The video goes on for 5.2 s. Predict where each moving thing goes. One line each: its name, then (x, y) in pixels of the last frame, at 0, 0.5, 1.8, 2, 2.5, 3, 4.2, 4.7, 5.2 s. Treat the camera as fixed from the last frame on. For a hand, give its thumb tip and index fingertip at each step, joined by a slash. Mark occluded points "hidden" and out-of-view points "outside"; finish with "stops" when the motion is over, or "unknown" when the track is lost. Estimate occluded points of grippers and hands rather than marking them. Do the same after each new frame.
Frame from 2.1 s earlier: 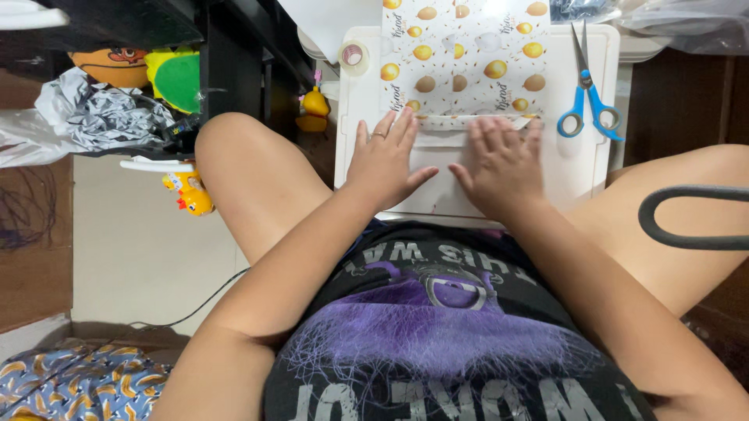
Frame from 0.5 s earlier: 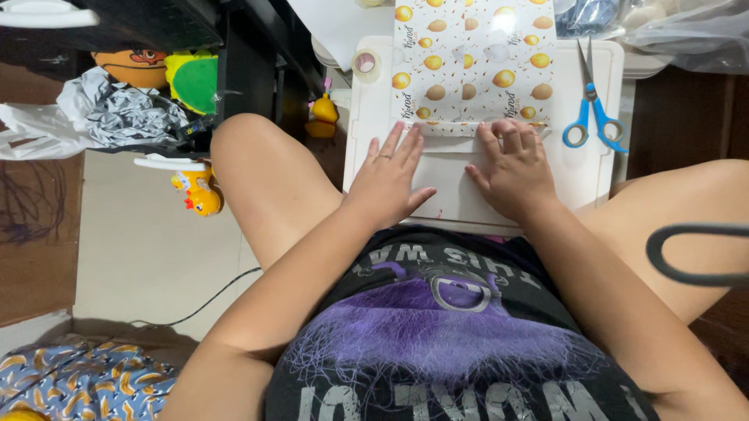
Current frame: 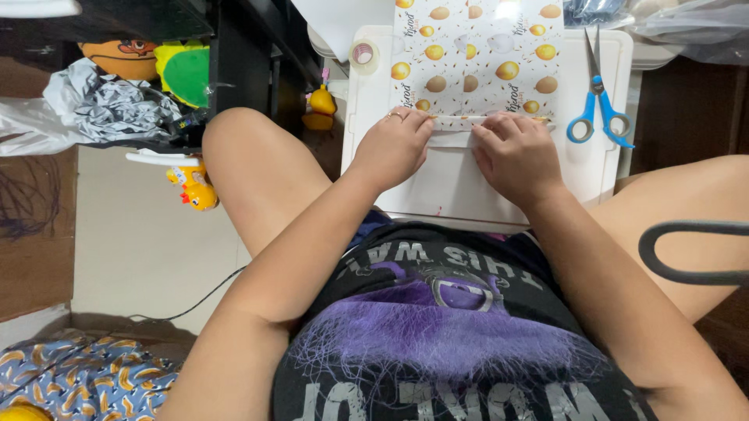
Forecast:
left hand: (423, 147)/(429, 121) (416, 142)/(422, 126) (408, 128)/(400, 124) (408, 127)/(407, 119) (420, 128)/(411, 125) (417, 120)/(411, 119) (399, 120)/(398, 103) (408, 126)/(403, 121) (410, 123)/(403, 124)
right hand: (476, 146)/(478, 129) (474, 149)/(481, 131) (478, 143)/(486, 122) (470, 138)/(484, 128) (473, 123)/(478, 125) (478, 117)/(486, 118) (471, 114)/(489, 117) (441, 120)/(451, 118) (425, 117)/(433, 114)

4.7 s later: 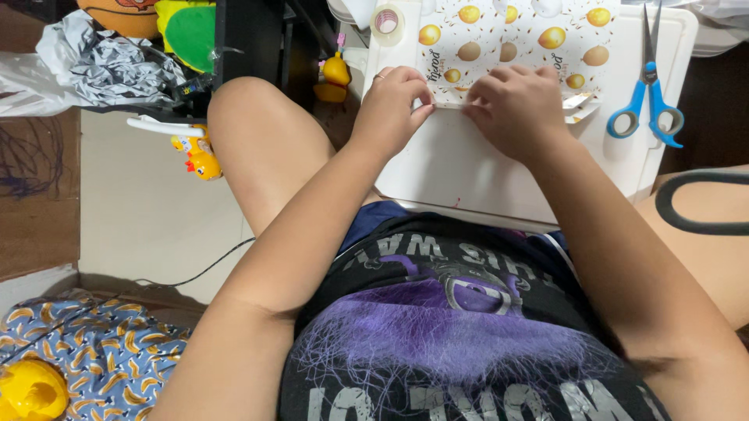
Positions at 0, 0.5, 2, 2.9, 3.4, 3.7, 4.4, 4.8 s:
balloon-print wrapping paper: (511, 36) (517, 37) (515, 38) (515, 39) (512, 38) (514, 39) (504, 39) (495, 38)
left hand: (431, 111)/(426, 104) (433, 107)/(425, 108) (444, 116)/(448, 109) (473, 157)/(472, 104) (477, 165)/(473, 108) (476, 168)/(473, 104) (494, 163)/(500, 99) (504, 169)/(513, 104)
right hand: (467, 106)/(478, 104) (450, 102)/(459, 99) (526, 110)/(543, 108) (523, 109)/(540, 110) (520, 108)/(538, 110) (521, 110)/(537, 110) (546, 112)/(556, 109) (548, 104)/(559, 108)

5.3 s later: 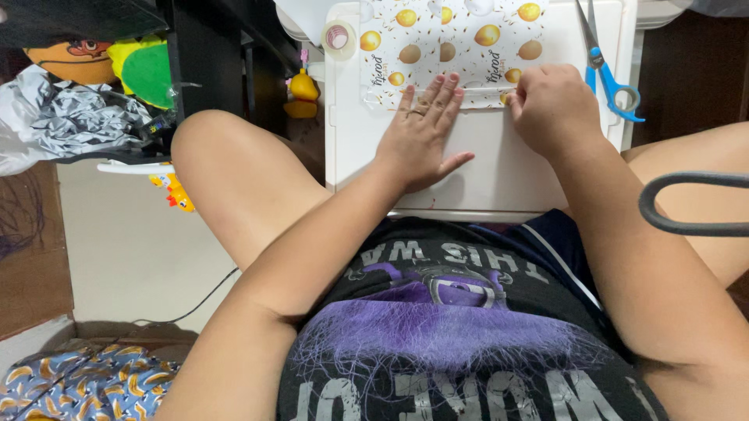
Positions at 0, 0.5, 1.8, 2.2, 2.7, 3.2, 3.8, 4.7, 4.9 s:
balloon-print wrapping paper: (451, 36) (451, 35) (453, 35) (461, 39) (469, 44) (469, 43) (476, 40) (468, 41) (470, 51)
left hand: (472, 157)/(459, 89) (477, 171)/(476, 101) (473, 169)/(470, 100) (458, 179)/(454, 106) (420, 157)/(411, 107) (439, 166)/(422, 108) (460, 178)/(460, 109) (452, 166)/(429, 102) (436, 160)/(425, 116)
right hand: (511, 95)/(524, 97) (511, 95)/(525, 96) (477, 156)/(494, 105) (483, 152)/(474, 106) (491, 153)/(478, 107) (492, 151)/(474, 111) (479, 143)/(478, 102) (477, 149)/(508, 97) (481, 154)/(514, 105)

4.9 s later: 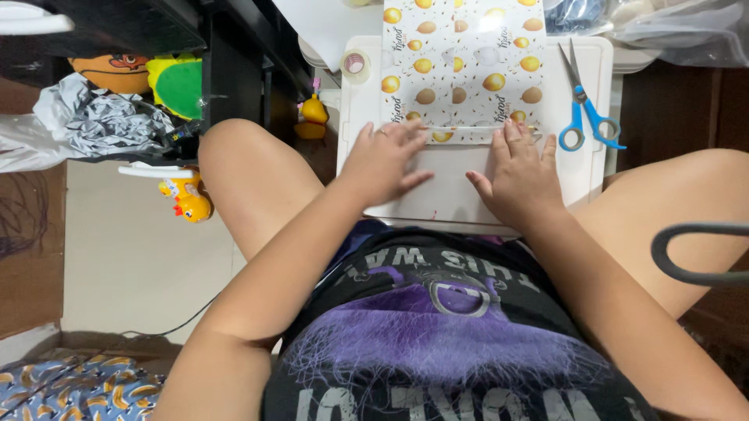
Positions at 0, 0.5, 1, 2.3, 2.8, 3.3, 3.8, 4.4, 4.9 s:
small roll of clear tape: (355, 66) (349, 72) (417, 118) (432, 144) stops
left hand: (428, 177)/(418, 135) (360, 91)/(353, 71) (418, 138)/(417, 124) (433, 155)/(435, 149) (435, 152)/(433, 155) (430, 150)/(433, 151) (429, 148)/(434, 147) stops
right hand: (470, 172)/(501, 128) (462, 159)/(471, 120) (461, 143)/(464, 109) (454, 148)/(453, 132) (452, 152)/(451, 143) (452, 146)/(453, 146) (450, 150)/(452, 146) (453, 147)/(453, 143) (453, 144)/(451, 143)

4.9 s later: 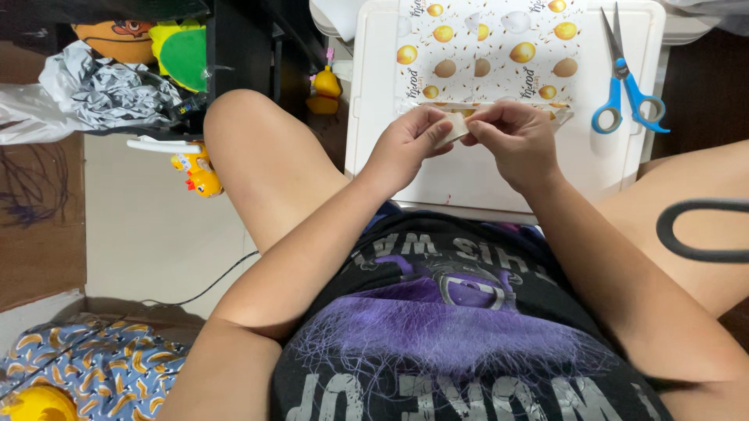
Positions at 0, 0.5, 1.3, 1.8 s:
left hand: (446, 123)/(451, 124) (451, 127)/(451, 126) (453, 129)/(450, 125) (460, 134)/(453, 124)

